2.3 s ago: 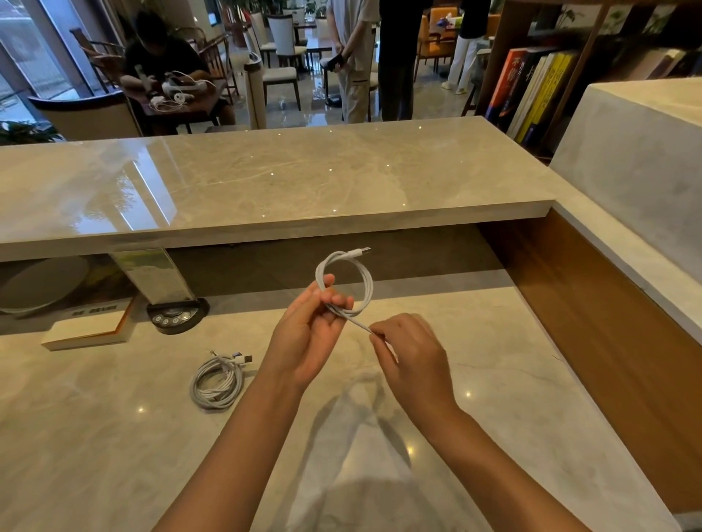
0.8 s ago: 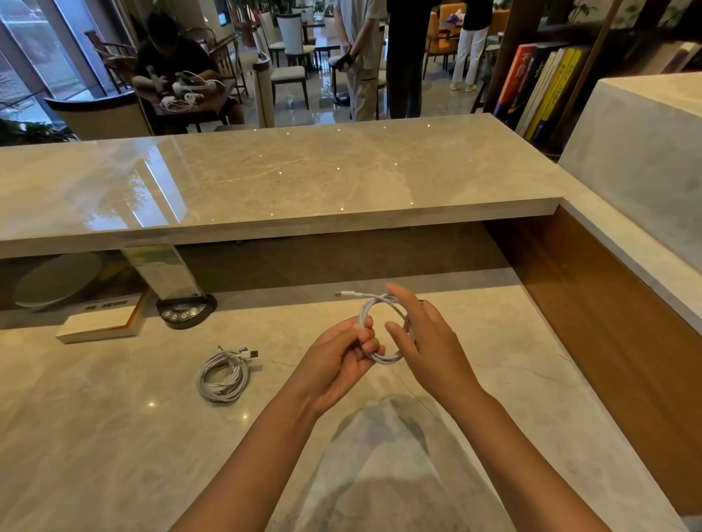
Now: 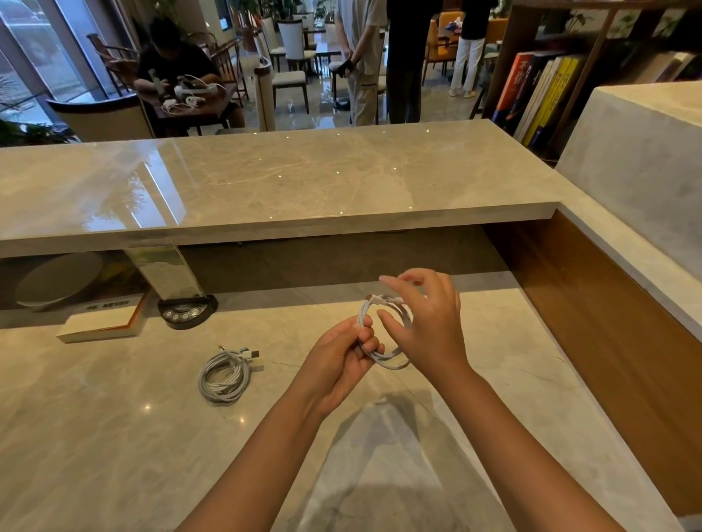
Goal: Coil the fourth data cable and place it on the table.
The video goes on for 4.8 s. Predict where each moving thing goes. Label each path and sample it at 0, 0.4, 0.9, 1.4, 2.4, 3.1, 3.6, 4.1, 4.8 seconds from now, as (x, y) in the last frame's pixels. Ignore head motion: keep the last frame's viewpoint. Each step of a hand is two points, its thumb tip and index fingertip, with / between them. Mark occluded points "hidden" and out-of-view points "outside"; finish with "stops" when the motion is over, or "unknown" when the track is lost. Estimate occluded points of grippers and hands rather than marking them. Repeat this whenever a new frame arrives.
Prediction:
white data cable: (385, 330) (371, 322) (398, 323) (407, 351) (400, 348) (333, 354) (225, 366) (229, 365) (225, 371)
left hand: (364, 324)/(375, 322) (357, 325)/(361, 319) (374, 318)/(383, 320) (381, 335)/(391, 341) (391, 326)/(385, 318) (313, 359)/(316, 353) (204, 383)/(202, 375) (210, 370)/(203, 370) (205, 377)/(206, 370)
right hand: (380, 311)/(380, 288) (380, 299)/(379, 303) (442, 279)/(440, 261) (418, 326)/(407, 334) (402, 322)/(394, 319) (347, 340)/(343, 340) (246, 347)/(248, 345) (244, 344)/(244, 343) (241, 354)/(245, 352)

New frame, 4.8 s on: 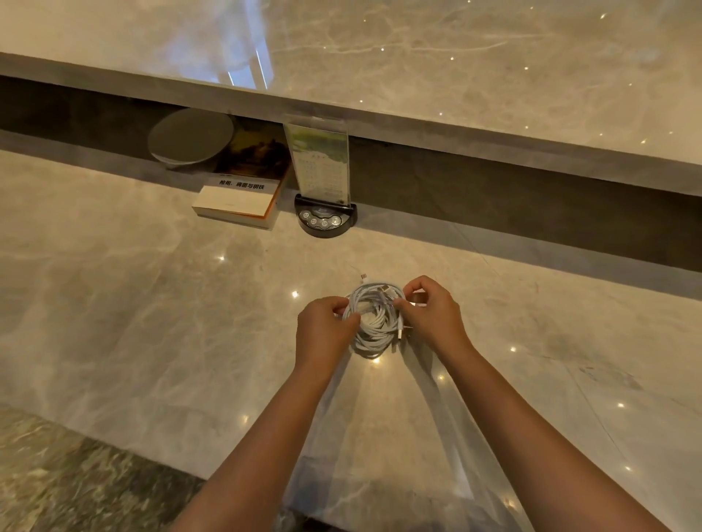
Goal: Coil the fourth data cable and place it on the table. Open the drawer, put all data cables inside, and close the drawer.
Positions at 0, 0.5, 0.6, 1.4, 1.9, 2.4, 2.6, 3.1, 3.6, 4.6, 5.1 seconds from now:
white data cable: (374, 312) (363, 303) (362, 303) (363, 309) stops
left hand: (355, 314)/(354, 303) (342, 313)/(349, 303) (343, 311)/(346, 298) (343, 303)/(342, 297) (342, 301)/(335, 300) (435, 391)/(425, 360) (478, 454)/(460, 414) outside/(510, 474) outside/(506, 482) outside/(503, 511) outside/(503, 510)
right hand: (396, 298)/(401, 297) (379, 286)/(386, 293) (376, 286)/(384, 292) (377, 293)/(390, 288) (381, 295)/(394, 286) (462, 377)/(472, 343) (527, 452)/(537, 410) outside outside outside outside

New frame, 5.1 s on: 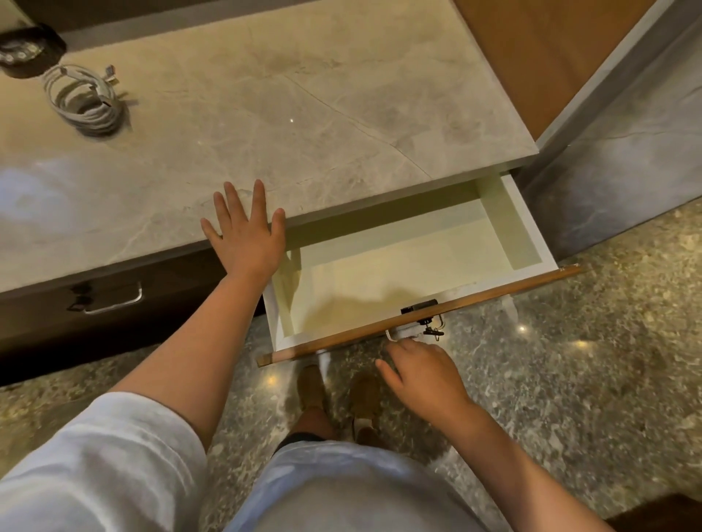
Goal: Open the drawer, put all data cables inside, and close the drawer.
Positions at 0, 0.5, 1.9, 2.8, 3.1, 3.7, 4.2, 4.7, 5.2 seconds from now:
white data cable: (81, 94) (81, 94) (78, 97) (257, 137) (298, 234) (314, 256) (310, 252) (295, 263) (295, 263)
bundle of coiled white cables: (91, 108) (91, 108) (84, 105) (258, 144) (299, 241) (315, 259) (311, 255) (294, 267) (294, 267)
wooden drawer with white interior: (411, 283) (412, 267) stops
left hand: (277, 209)/(255, 180) (212, 209)/(186, 185) (144, 196)/(110, 169) (274, 202)/(251, 167) (274, 201)/(253, 167) (274, 200)/(252, 166) (273, 201)/(252, 166) (308, 256)/(284, 216) (351, 407)/(337, 357)
right hand: (374, 345)/(381, 336) (266, 199)/(265, 179) (121, 132)/(118, 133) (311, 188)/(298, 176) (347, 268)/(333, 266) (351, 285)/(335, 273) (342, 286)/(335, 275) (355, 304)/(352, 285) (385, 374)/(384, 333)

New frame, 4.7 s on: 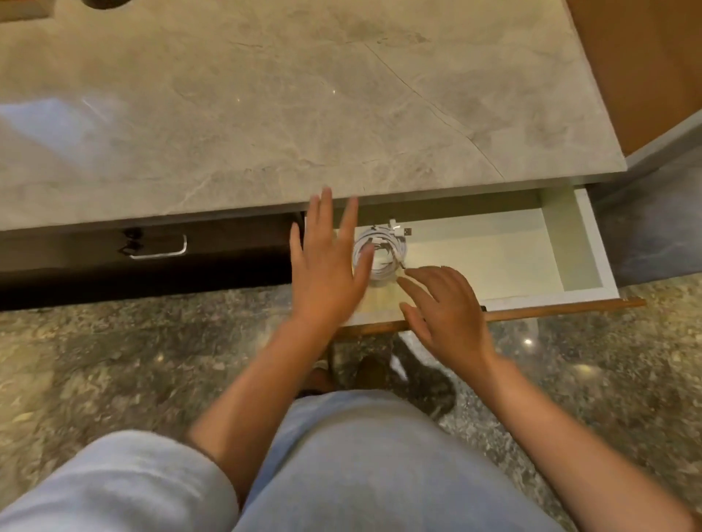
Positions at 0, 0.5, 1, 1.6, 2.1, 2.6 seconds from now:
wooden drawer with white interior: (466, 269) (462, 268) (455, 242) (445, 213) stops
left hand: (369, 241)/(350, 196) (378, 396)/(371, 345) (377, 338)/(362, 298) (376, 265)/(361, 228) (381, 256)/(365, 222) (386, 246)/(367, 212)
right hand: (405, 298)/(403, 278) (419, 371)/(423, 330) (410, 319)/(427, 280) (406, 253)/(421, 217) (402, 248)/(418, 213) (417, 229)/(432, 196)

